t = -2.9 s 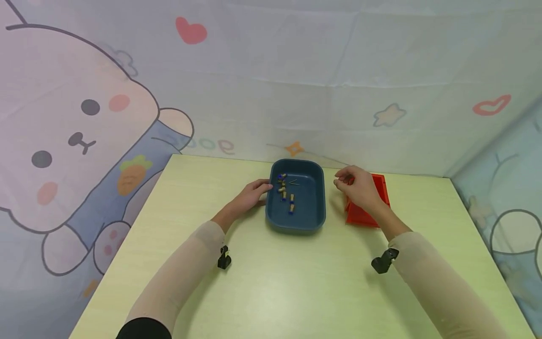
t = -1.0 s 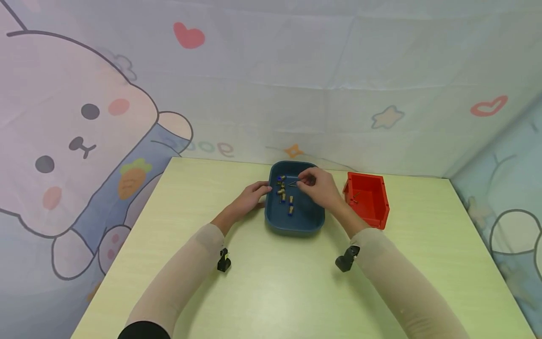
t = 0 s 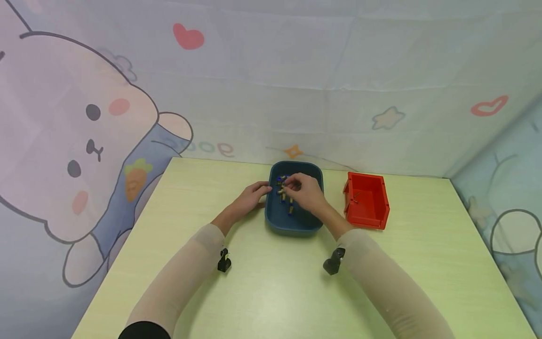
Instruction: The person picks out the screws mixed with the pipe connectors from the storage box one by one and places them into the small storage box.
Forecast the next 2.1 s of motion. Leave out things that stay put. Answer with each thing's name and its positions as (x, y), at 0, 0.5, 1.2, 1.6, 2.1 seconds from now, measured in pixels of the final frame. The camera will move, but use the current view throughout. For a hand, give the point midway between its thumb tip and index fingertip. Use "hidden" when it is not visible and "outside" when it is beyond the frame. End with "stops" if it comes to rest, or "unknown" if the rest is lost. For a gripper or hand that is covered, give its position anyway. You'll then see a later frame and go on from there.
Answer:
right hand: (282, 186) (279, 189) (277, 192) (274, 193) (275, 196)

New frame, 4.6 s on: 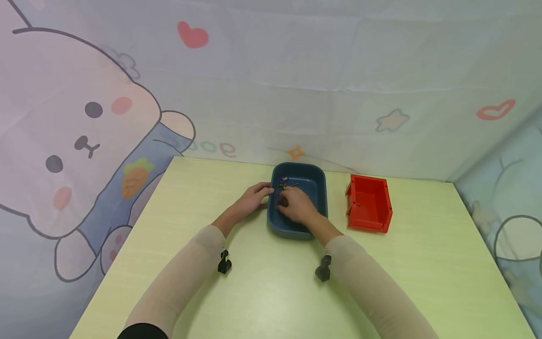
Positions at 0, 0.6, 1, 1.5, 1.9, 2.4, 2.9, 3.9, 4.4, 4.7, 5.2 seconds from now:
thin metal screw: hidden hidden hidden hidden (276, 205) (277, 206) (276, 204) (281, 191) (283, 192) (290, 193) (296, 196)
right hand: (276, 203) (274, 206) (275, 206) (276, 205) (277, 205) (278, 206) (278, 202) (283, 188) (285, 191) (291, 192) (296, 197)

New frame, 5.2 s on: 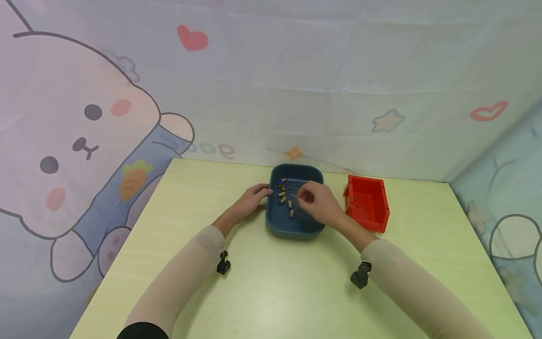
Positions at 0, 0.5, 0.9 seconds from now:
thin metal screw: (295, 197) (299, 201) (306, 200)
right hand: (295, 198) (300, 202) (306, 200)

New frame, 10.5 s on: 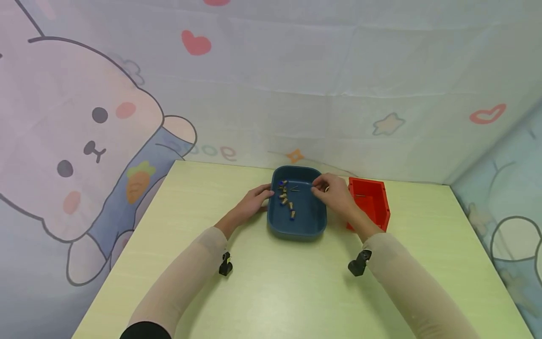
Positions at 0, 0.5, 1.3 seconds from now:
right hand: (308, 187) (301, 188) (291, 188)

